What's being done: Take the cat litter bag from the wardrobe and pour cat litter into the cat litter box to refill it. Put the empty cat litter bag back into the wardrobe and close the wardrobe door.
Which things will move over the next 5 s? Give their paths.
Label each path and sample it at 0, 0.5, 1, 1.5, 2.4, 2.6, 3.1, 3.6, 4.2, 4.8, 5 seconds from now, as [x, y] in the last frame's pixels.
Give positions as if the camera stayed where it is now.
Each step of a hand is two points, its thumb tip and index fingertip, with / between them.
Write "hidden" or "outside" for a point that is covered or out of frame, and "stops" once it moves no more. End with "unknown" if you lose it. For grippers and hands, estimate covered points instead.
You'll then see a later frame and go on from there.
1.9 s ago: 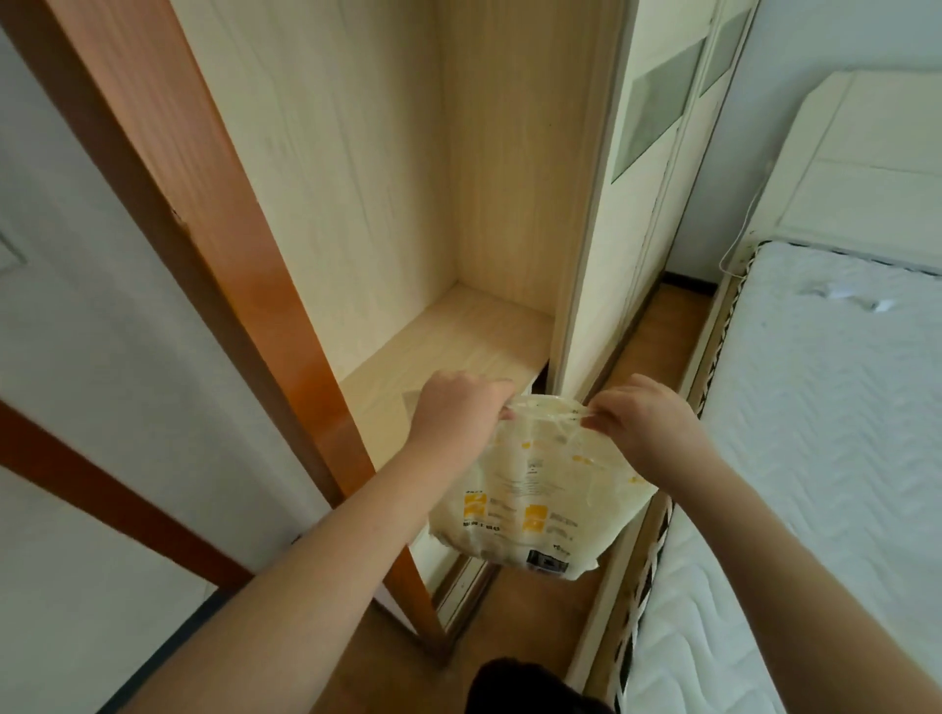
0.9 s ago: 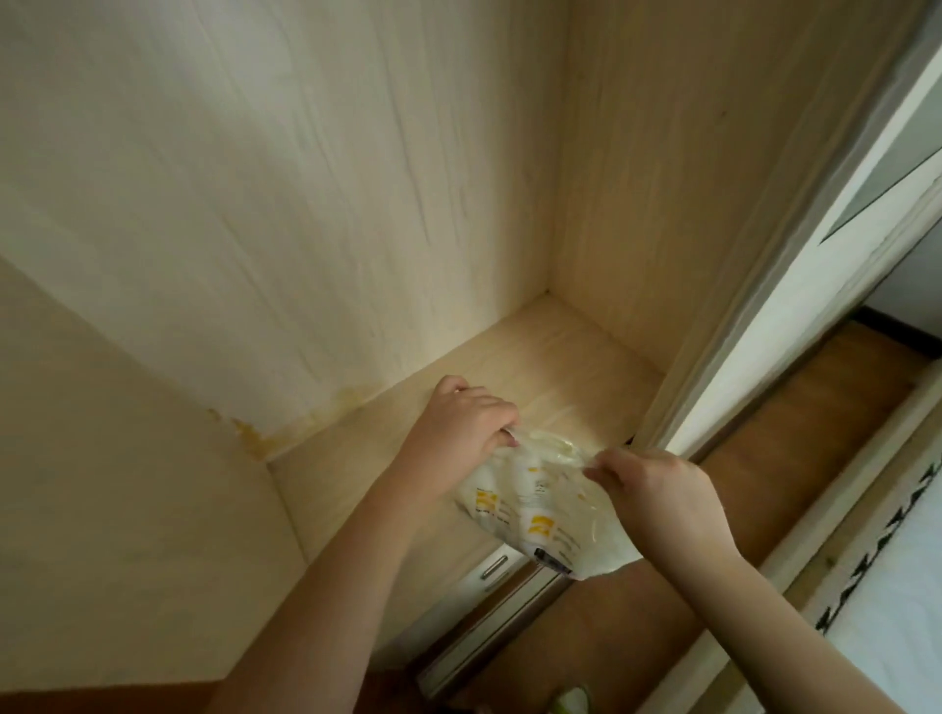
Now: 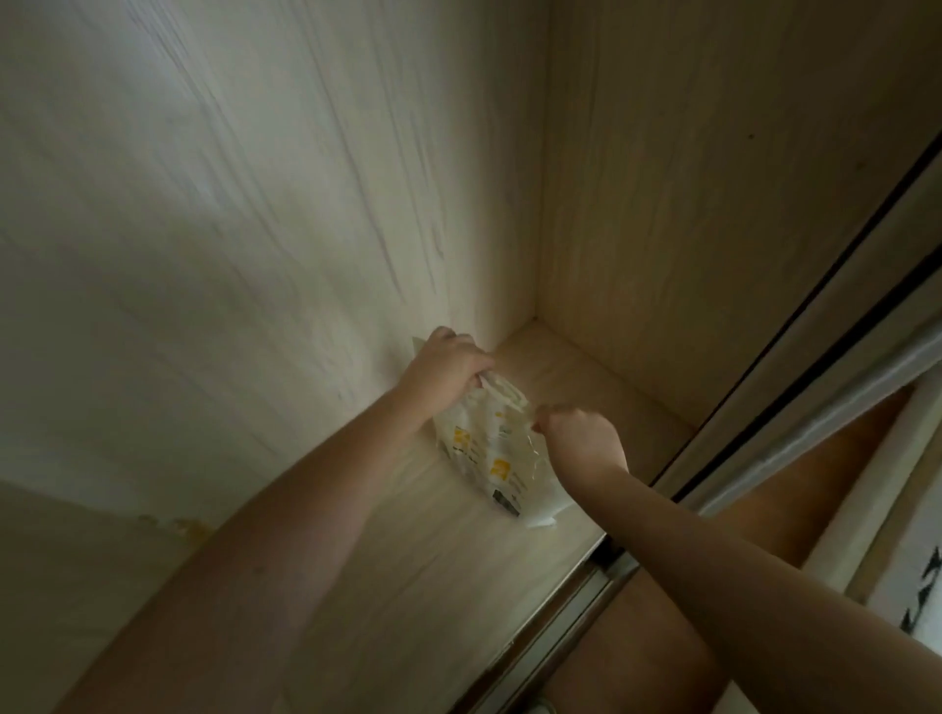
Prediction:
translucent cat litter bag with yellow print: [493, 442] [490, 429] [507, 428] [507, 428] [507, 428] hidden hidden hidden hidden hidden hidden
left hand: [474, 383]/[478, 384] [489, 380]/[495, 348] [508, 398]/[507, 359] [641, 509]/[621, 467] outside unknown
right hand: [554, 427]/[540, 419] [544, 420]/[542, 390] [548, 438]/[562, 411] [669, 536]/[690, 520] outside unknown

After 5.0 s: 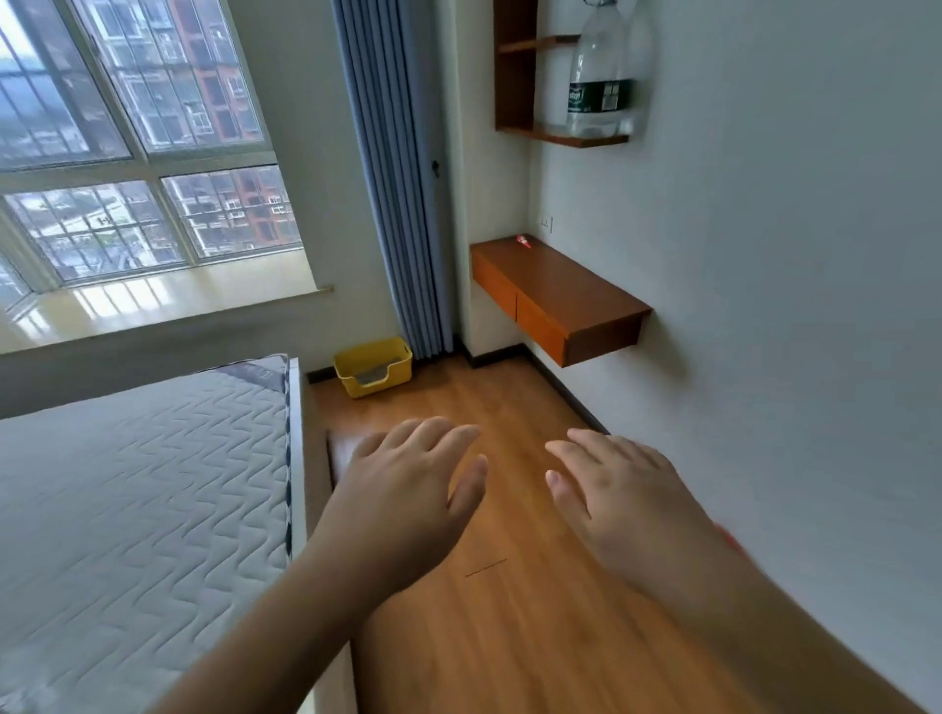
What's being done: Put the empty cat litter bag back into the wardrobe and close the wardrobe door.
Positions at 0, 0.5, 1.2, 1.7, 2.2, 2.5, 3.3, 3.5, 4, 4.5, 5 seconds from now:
left hand: [489, 458]/[488, 418] [444, 326]/[439, 291] [345, 206]/[346, 188] [396, 144]/[391, 135] [371, 158]/[365, 151] [347, 157]/[343, 151] [370, 176]/[366, 170] [365, 177]/[360, 171] [363, 190]/[362, 188] [392, 223]/[391, 222] [410, 297]/[411, 295]
right hand: [557, 468]/[539, 430] [486, 329]/[478, 304] [380, 217]/[384, 202] [420, 156]/[420, 155] [383, 158]/[382, 159] [360, 169]/[361, 164] [376, 169]/[378, 163] [373, 176]/[375, 172] [372, 193]/[378, 188] [397, 221]/[402, 215] [418, 292]/[420, 287]

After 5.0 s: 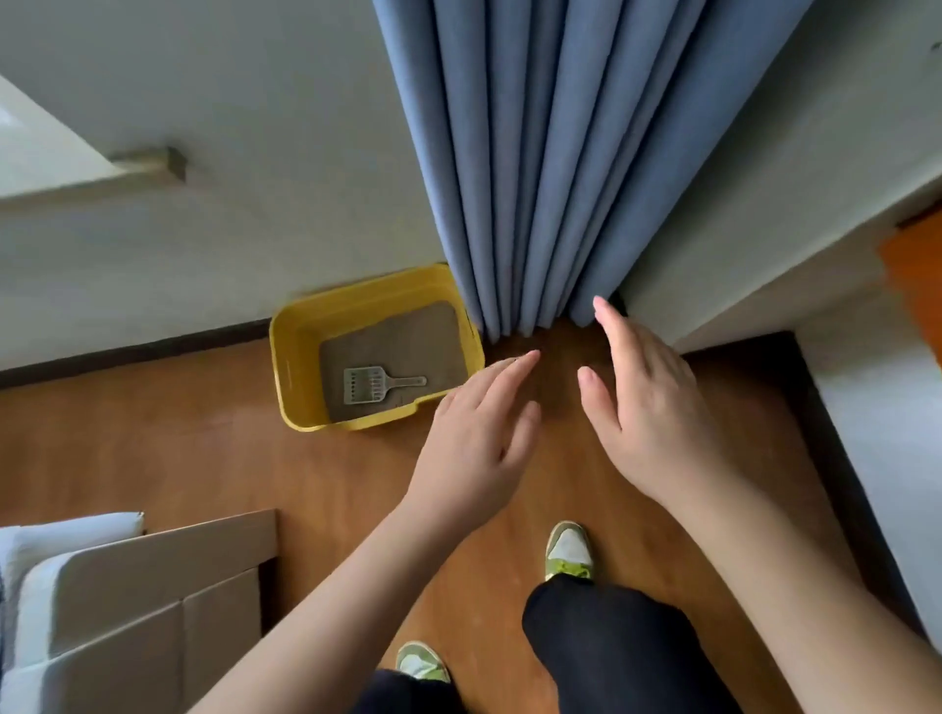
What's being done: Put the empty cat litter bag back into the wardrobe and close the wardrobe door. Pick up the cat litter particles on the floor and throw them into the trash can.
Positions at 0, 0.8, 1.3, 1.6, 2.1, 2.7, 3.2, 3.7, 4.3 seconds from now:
left hand: [536, 403]/[536, 352] [491, 412]/[501, 404] [462, 425]/[480, 425] [463, 448]/[484, 447] [468, 448]/[488, 453] [428, 459]/[451, 457] [435, 453]/[453, 452] [423, 465]/[447, 461] [431, 457]/[452, 453]
right hand: [584, 364]/[597, 301] [537, 421]/[534, 398] [516, 441]/[518, 434] [513, 435]/[516, 438] [489, 437]/[488, 438] [473, 439]/[475, 435] [448, 460]/[450, 459] [457, 449]/[453, 441] [450, 453]/[450, 453]

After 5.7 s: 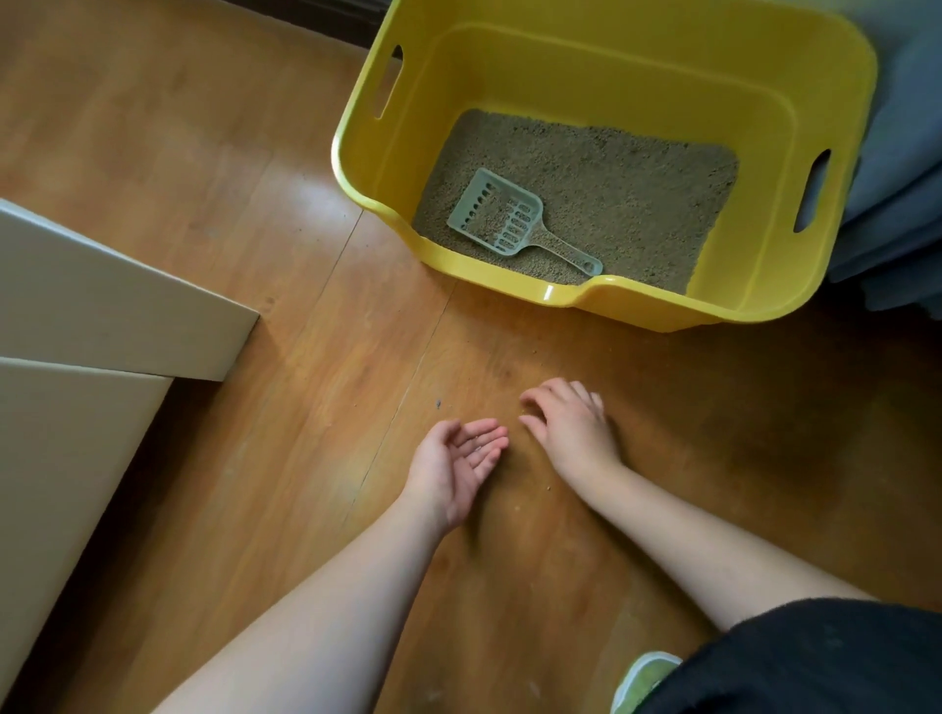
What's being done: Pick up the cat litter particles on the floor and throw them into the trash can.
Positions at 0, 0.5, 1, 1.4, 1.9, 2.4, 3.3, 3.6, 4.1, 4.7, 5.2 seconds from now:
small bunch of cat litter particles: [467, 453] [443, 447] [458, 442] [485, 437] [491, 448] [500, 439] [485, 424] [489, 425] [485, 427] [481, 426] [465, 419]
left hand: [462, 424]/[499, 428] [426, 421]/[466, 421] [438, 420]/[480, 418] [467, 413]/[504, 416] [472, 424]/[513, 425] [488, 413]/[522, 413] [474, 399]/[503, 397] [474, 405]/[512, 403] [472, 407]/[509, 406] [470, 407]/[507, 405] [451, 401]/[486, 396]
right hand: [523, 421]/[524, 405] [528, 406]/[530, 398] [527, 410]/[529, 405] [500, 429]/[496, 423] [545, 425]/[545, 409] [520, 422]/[518, 419] [494, 398]/[496, 396] [545, 354]/[543, 343] [542, 366]/[547, 364] [539, 359]/[537, 351] [581, 372]/[577, 388]

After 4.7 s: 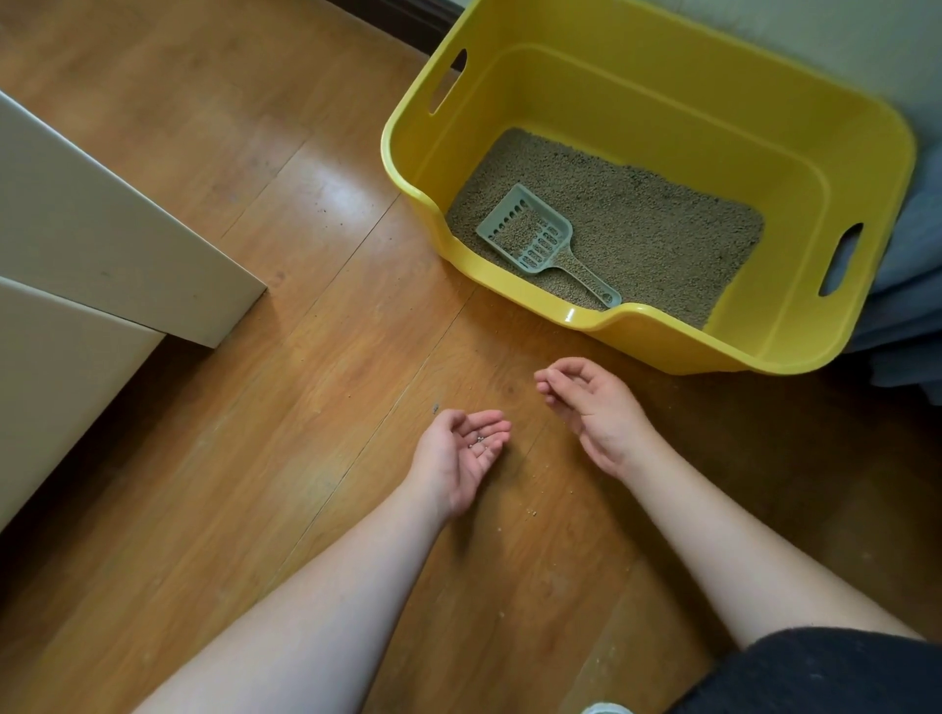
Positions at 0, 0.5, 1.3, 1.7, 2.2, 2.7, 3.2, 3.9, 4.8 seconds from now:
small bunch of cat litter particles: [475, 439] [460, 428] [459, 434] [464, 431] [541, 422] [563, 424] [556, 430] [531, 434] [537, 420]
left hand: [467, 417]/[505, 421] [448, 408]/[486, 408] [455, 411]/[490, 423] [458, 408]/[493, 417] [534, 400]/[574, 408] [559, 399]/[599, 412] [549, 403]/[589, 417] [526, 408]/[565, 422] [528, 397]/[567, 403]
right hand: [547, 378]/[547, 370] [586, 399]/[581, 414] [524, 510]/[529, 502] [559, 434]/[560, 450] [628, 428]/[623, 430] [685, 402]/[689, 407] [669, 403]/[670, 405] [626, 423]/[621, 422] [616, 375]/[619, 372]

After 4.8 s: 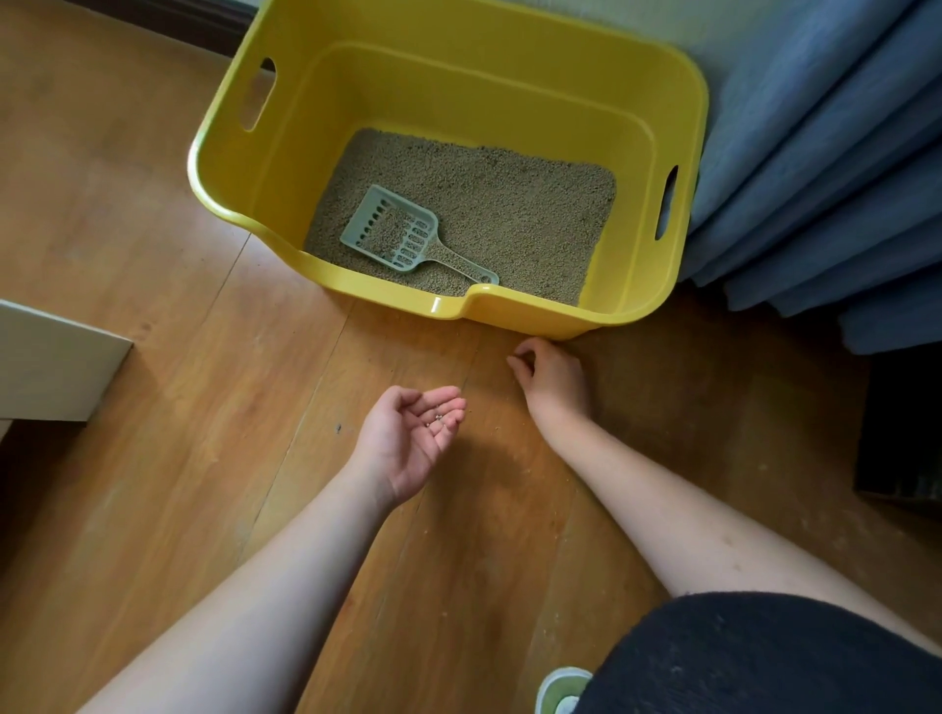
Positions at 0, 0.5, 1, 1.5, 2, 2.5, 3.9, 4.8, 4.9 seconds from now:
small bunch of cat litter particles: [437, 418] [436, 419] [416, 423] [360, 441] [322, 450] [316, 449] [358, 445] [333, 450] [328, 447]
left hand: [424, 397]/[462, 394] [423, 398]/[461, 393] [403, 404]/[441, 399] [347, 423]/[383, 414] [309, 431]/[341, 419] [298, 433]/[333, 419] [339, 429]/[374, 418] [315, 436]/[347, 423] [309, 432]/[341, 419]
right hand: [513, 354]/[517, 351] [502, 370]/[503, 378] [493, 384]/[496, 395] [421, 365]/[429, 391] [375, 373]/[379, 350] [373, 356]/[381, 356] [401, 341]/[404, 349] [386, 343]/[393, 347] [390, 359]/[391, 362]

